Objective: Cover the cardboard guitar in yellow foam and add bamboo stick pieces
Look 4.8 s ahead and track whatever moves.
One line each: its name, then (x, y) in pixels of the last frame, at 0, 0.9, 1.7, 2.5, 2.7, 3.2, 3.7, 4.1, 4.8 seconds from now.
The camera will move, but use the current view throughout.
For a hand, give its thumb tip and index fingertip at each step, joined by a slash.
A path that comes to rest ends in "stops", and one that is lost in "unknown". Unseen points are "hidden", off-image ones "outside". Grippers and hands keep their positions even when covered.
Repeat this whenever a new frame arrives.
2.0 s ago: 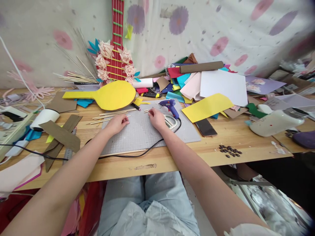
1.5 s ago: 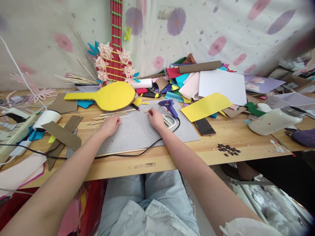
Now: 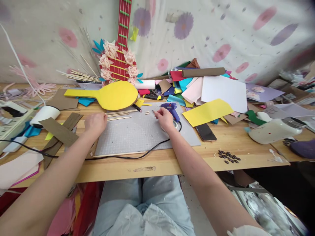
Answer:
thin bamboo stick: hidden hidden hidden hidden hidden hidden hidden (134, 114) (119, 129)
left hand: (107, 117)/(106, 120) (99, 115)/(98, 108) (112, 118)/(112, 109) (120, 120)/(124, 115) (129, 116)/(131, 111) (130, 114)/(132, 112) (131, 113)/(132, 113) (134, 114)/(134, 115) (131, 121)/(132, 121)
right hand: (155, 112)/(155, 114) (161, 112)/(157, 110) (151, 117)/(148, 115) (150, 113)/(149, 112) (150, 112)/(149, 112) (150, 113)/(149, 112) (150, 113)/(149, 113) (152, 113)/(151, 114) (164, 119)/(165, 120)

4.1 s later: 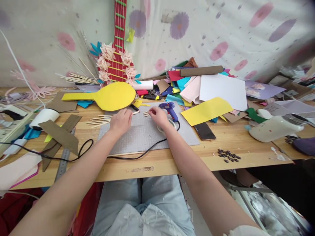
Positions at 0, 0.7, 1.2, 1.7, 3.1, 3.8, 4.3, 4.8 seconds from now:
white-handled scissors: (169, 120) (162, 116) (144, 122) (136, 125) (136, 121) stops
thin bamboo stick: (132, 114) (118, 129) (116, 129) (115, 127) (118, 125) (118, 126) (118, 124) (118, 124)
left hand: (131, 115)/(132, 115) (129, 121)/(130, 121) (126, 119)/(127, 117) (124, 118)/(125, 117) (127, 116)/(128, 116) (127, 117)/(128, 117) (127, 115)/(129, 117) (127, 116)/(130, 119)
right hand: (150, 113)/(149, 114) (162, 119)/(163, 120) (141, 129)/(146, 121) (132, 133)/(140, 127) (134, 123)/(138, 124) stops

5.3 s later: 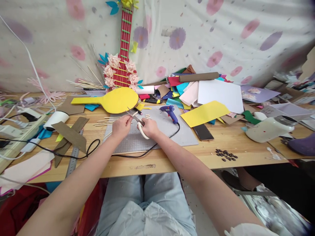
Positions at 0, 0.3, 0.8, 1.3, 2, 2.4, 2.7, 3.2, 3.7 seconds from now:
white-handled scissors: (139, 123) (141, 122) (140, 122) (140, 122) (139, 121) (139, 122) (151, 125) (151, 131) (151, 131)
thin bamboo stick: (122, 125) (123, 124) (124, 125) (123, 125) (122, 120) (122, 122) (115, 120) (123, 122) (124, 123)
left hand: (131, 118)/(133, 119) (133, 118)/(133, 124) (132, 117)/(133, 118) (132, 118)/(132, 120) (134, 114)/(132, 117) (130, 115)/(130, 118) (126, 116)/(124, 119) (137, 121)/(136, 124) (134, 121)/(135, 123)
right hand: (138, 125)/(141, 125) (139, 124)/(141, 124) (139, 125)/(142, 125) (138, 125)/(140, 125) (137, 122)/(139, 122) (137, 125)/(140, 125) (152, 131)/(152, 124) (137, 120)/(138, 123) (136, 119)/(136, 124)

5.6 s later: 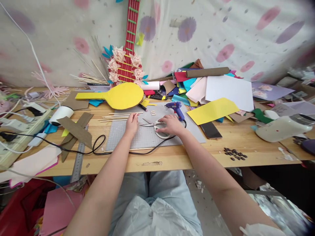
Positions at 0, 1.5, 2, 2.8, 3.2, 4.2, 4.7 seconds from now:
white-handled scissors: (156, 125) (144, 123) (145, 123) (145, 124) (145, 124) (165, 117) (174, 116)
left hand: (137, 114)/(138, 114) (138, 115)/(135, 120) (137, 114)/(135, 120) (139, 116)/(136, 121) (138, 115)/(136, 120) (137, 115)/(138, 114) (152, 112)/(153, 113)
right hand: (156, 129)/(159, 123) (140, 127)/(146, 124) (142, 125)/(148, 124) (141, 127)/(147, 125) (140, 128)/(145, 124) (165, 120)/(172, 115) (163, 114)/(163, 112)

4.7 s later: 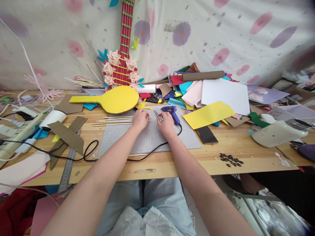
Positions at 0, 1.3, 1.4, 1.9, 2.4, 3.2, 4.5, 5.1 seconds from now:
short bamboo pieces: (149, 118) (149, 116) (149, 116) (151, 112) (151, 111) (149, 112) stops
left hand: (148, 117)/(148, 117) (149, 120)/(148, 115) (149, 119)/(149, 115) (149, 113)/(149, 116) (149, 112)/(151, 111) (126, 116)/(128, 120) (122, 115)/(124, 118) (120, 116)/(120, 116)
right hand: (158, 119)/(158, 116) (154, 116)/(150, 113) (155, 116)/(151, 113) (155, 115)/(151, 113) (155, 116)/(151, 113) (151, 113)/(151, 113) (152, 112)/(150, 111) (134, 125)/(132, 126)

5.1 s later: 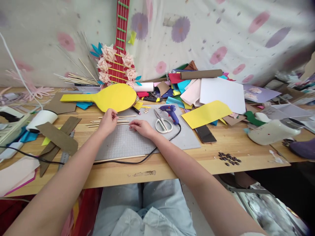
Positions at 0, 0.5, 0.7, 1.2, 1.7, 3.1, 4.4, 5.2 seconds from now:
long bamboo skewer: hidden hidden hidden hidden (118, 117) (134, 112) (120, 127) (134, 122)
left hand: (117, 116)/(117, 115) (141, 137)/(141, 127) (121, 140)/(124, 129) (105, 125)/(105, 125) (116, 119)/(117, 119) (124, 110)/(120, 106) (136, 123)/(133, 124) (132, 124)/(130, 113)
right hand: (132, 126)/(130, 126) (147, 119)/(144, 117) (147, 120)/(143, 118) (145, 120)/(142, 119) (144, 121)/(141, 120) (148, 112)/(147, 115) (158, 118)/(158, 117) (149, 119)/(150, 122)

